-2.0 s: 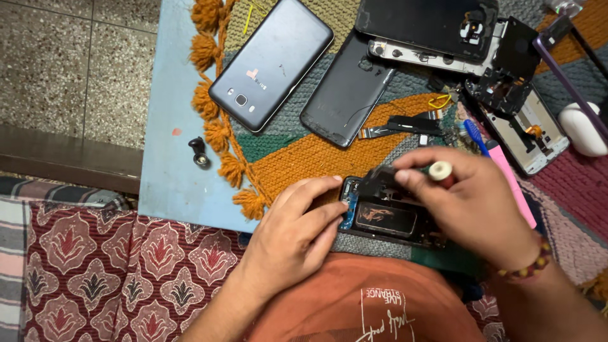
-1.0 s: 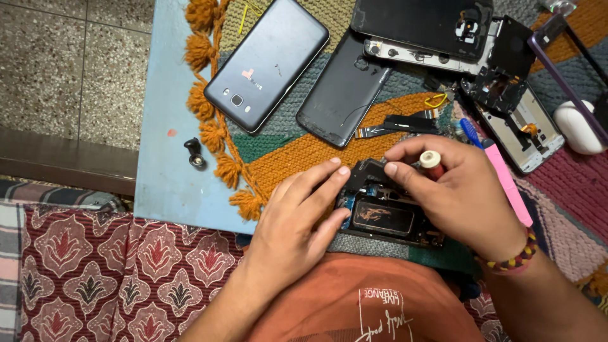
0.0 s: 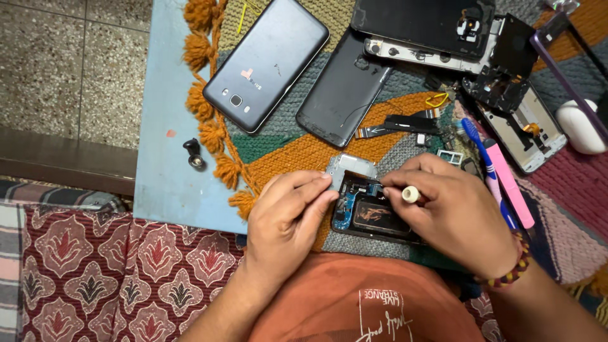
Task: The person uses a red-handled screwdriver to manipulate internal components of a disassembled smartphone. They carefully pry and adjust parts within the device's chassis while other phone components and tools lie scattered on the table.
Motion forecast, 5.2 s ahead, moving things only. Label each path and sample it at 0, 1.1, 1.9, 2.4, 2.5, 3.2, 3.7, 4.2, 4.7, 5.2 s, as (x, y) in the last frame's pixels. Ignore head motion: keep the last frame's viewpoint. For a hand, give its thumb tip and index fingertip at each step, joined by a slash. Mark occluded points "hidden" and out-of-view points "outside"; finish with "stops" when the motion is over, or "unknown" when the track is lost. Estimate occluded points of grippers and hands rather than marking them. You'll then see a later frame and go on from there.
red-handled screwdriver: (415, 198) (404, 216) (391, 226) (398, 220) (398, 219) (398, 225) (425, 226) (432, 236) (403, 236) (405, 241)
black L-shaped speaker module: (348, 167) (329, 158) (330, 153) stops
left hand: (332, 196)/(327, 178) (341, 202)/(339, 181) (347, 209)/(351, 190) (349, 216)/(357, 198) (350, 217)/(359, 198) (353, 220)/(368, 203) (353, 219)/(368, 201) (355, 216)/(367, 201) (349, 215)/(356, 203) (352, 222)/(355, 203)
right hand: (390, 195)/(385, 180) (382, 207)/(390, 198) (374, 225)/(382, 211) (380, 217)/(389, 204) (380, 214)/(390, 203) (379, 211)/(387, 202) (399, 217)/(401, 201) (403, 224)/(404, 206) (382, 221)/(381, 203) (383, 224)/(381, 209)

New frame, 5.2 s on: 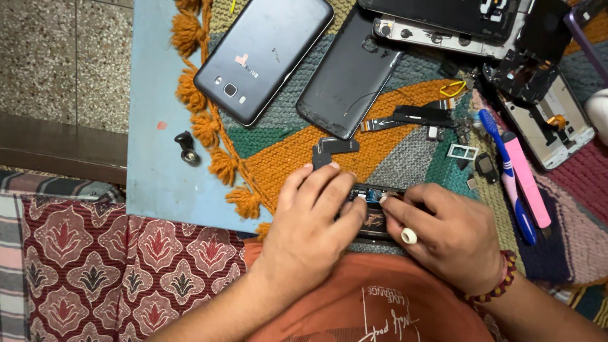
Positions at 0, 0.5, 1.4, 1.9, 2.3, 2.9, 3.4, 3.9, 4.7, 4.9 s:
red-handled screwdriver: (410, 237) (425, 237) (440, 224) (427, 202) (422, 212) (421, 212) (490, 215) (546, 210) (535, 206) (537, 205)
black L-shaped speaker module: (331, 148) (331, 148) (331, 148) (331, 148) (331, 148) (331, 148) (331, 148) (331, 148) (310, 133) (311, 133)
open smartphone chassis with blue circuit board: (382, 215) (382, 220) (390, 204) (382, 188) (382, 189) (382, 190) (387, 185) stops
left hand: (355, 217)/(359, 198) (353, 229)/(359, 207) (356, 237)/(352, 193) (348, 222)/(346, 177) (349, 222)/(345, 178) (348, 222)/(343, 177) (345, 222)/(340, 173) (304, 175)/(307, 142) (297, 149)/(295, 126) (302, 149)/(291, 125)
right hand: (388, 218)/(386, 204) (400, 229)/(404, 210) (405, 225)/(423, 222) (389, 196)/(409, 197) (384, 207)/(402, 206) (384, 205)/(402, 206) (447, 197)/(469, 203) (504, 186)/(521, 186) (493, 184)/(507, 185) (494, 181)/(507, 184)

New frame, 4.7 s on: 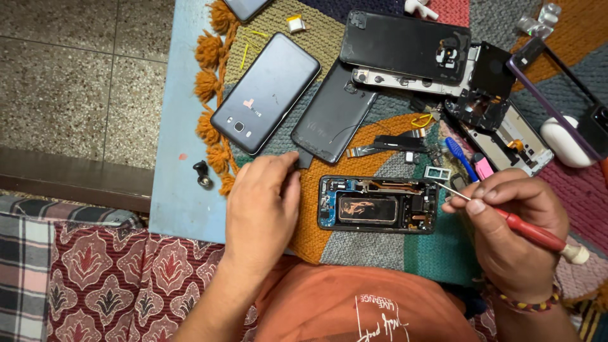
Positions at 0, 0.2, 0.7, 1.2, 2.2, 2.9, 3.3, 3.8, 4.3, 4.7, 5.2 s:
red-handled screwdriver: (515, 222) (516, 221) (515, 220) (526, 225) (411, 197) (378, 207) (372, 210) (375, 210) (430, 200) (434, 197) (414, 197)
black L-shaped speaker module: (303, 159) (304, 158) (304, 158) (299, 172) (352, 187) (337, 188) (337, 186) (337, 185) (342, 184) (346, 182) (347, 178)
left hand: (297, 175)/(294, 155) (301, 175)/(291, 154) (308, 169)/(297, 150) (295, 195)/(279, 164) (339, 233)/(323, 201) (333, 222)/(329, 205) (335, 216)/(331, 198) (336, 214)/(332, 195) (338, 222)/(331, 187) (332, 216)/(334, 190) (333, 210)/(333, 185)
right hand: (475, 203)/(488, 203) (476, 200)/(488, 203) (475, 200)/(487, 202) (487, 204)/(499, 209) (376, 199)/(373, 178) (358, 199)/(357, 183) (355, 200)/(356, 181) (356, 198)/(359, 180) (393, 199)/(401, 167) (400, 197)/(405, 175) (389, 196)/(389, 175)

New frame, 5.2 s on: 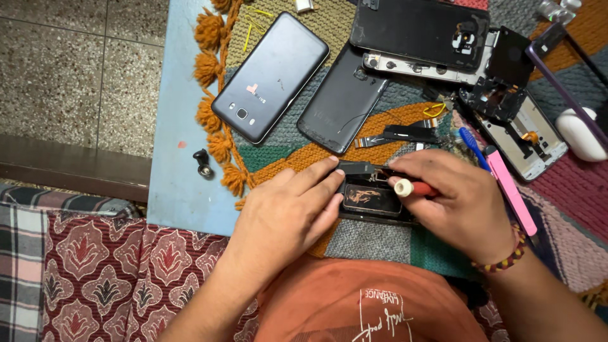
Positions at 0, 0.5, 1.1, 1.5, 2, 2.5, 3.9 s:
red-handled screwdriver: (421, 189) (411, 177) (398, 168) (397, 169) (415, 166) (427, 160) (420, 162)
black L-shaped speaker module: (354, 169) (352, 167) (351, 167) (348, 169) (348, 184) (339, 180) (339, 181)
left hand: (337, 202)/(338, 176) (334, 199)/(336, 172) (331, 199)/(338, 173) (323, 190)/(328, 167) (340, 211)/(342, 183) (359, 212)/(356, 177) (350, 200)/(353, 174)
right hand: (394, 188)/(396, 166) (388, 181)/(388, 154) (375, 175)/(377, 154) (377, 177)/(376, 159) (394, 175)/(394, 156) (405, 160)/(405, 154) (397, 163)/(400, 156)

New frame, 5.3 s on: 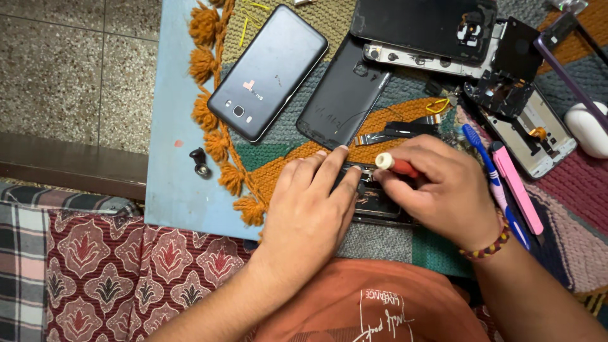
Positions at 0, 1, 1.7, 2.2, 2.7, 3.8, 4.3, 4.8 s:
red-handled screwdriver: (403, 166) (410, 165) (392, 185) (385, 192) (385, 195) (387, 203) (385, 205) (397, 219)
black L-shaped speaker module: (344, 177) (350, 174) (352, 171) (351, 171) (348, 171) (352, 176) (350, 177) (357, 191)
open smartphone chassis with blue circuit board: (380, 197) (380, 196) (379, 196) (380, 195) (379, 194) (380, 197) (379, 199) (385, 211)
left hand: (353, 194)/(354, 166) (351, 185)/(346, 170) (354, 184)/(348, 168) (345, 207)/(339, 169) (337, 205)/(332, 180) (336, 207)/(339, 186) (332, 211)/(344, 181) (347, 225)/(349, 198)
right hand: (384, 177)/(390, 158) (386, 175)/(390, 161) (380, 188)/(377, 169) (369, 194)/(370, 174) (367, 193)/(371, 176) (368, 195)/(371, 178) (368, 196)/(372, 179) (379, 212)/(380, 194)

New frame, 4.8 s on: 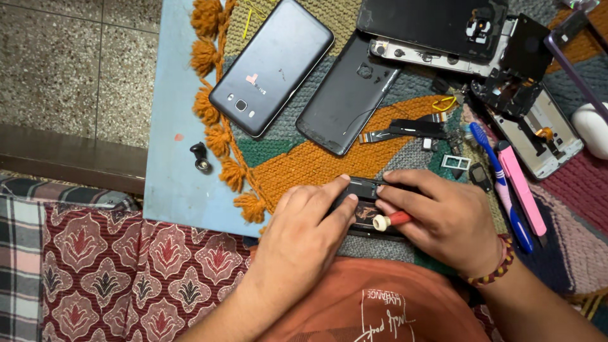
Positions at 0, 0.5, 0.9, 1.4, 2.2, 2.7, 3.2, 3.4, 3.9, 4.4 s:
red-handled screwdriver: (399, 218) (405, 220) (401, 220) (413, 212) (419, 235) (418, 232) (419, 234) (421, 237) (421, 237) (420, 243)
left hand: (348, 223)/(351, 196) (350, 226)/(348, 202) (343, 231)/(346, 210) (358, 223)/(353, 191) (359, 221)/(349, 189) (360, 221)/(351, 186) (360, 218)/(357, 184) stops
right hand: (380, 210)/(382, 192) (378, 209)/(387, 187) (378, 217)/(381, 190) (397, 214)/(397, 187) (384, 223)/(398, 221) (382, 220)/(393, 219) (384, 223)/(397, 221) (384, 220)/(402, 221) (384, 221)/(402, 222) (381, 225)/(396, 227)

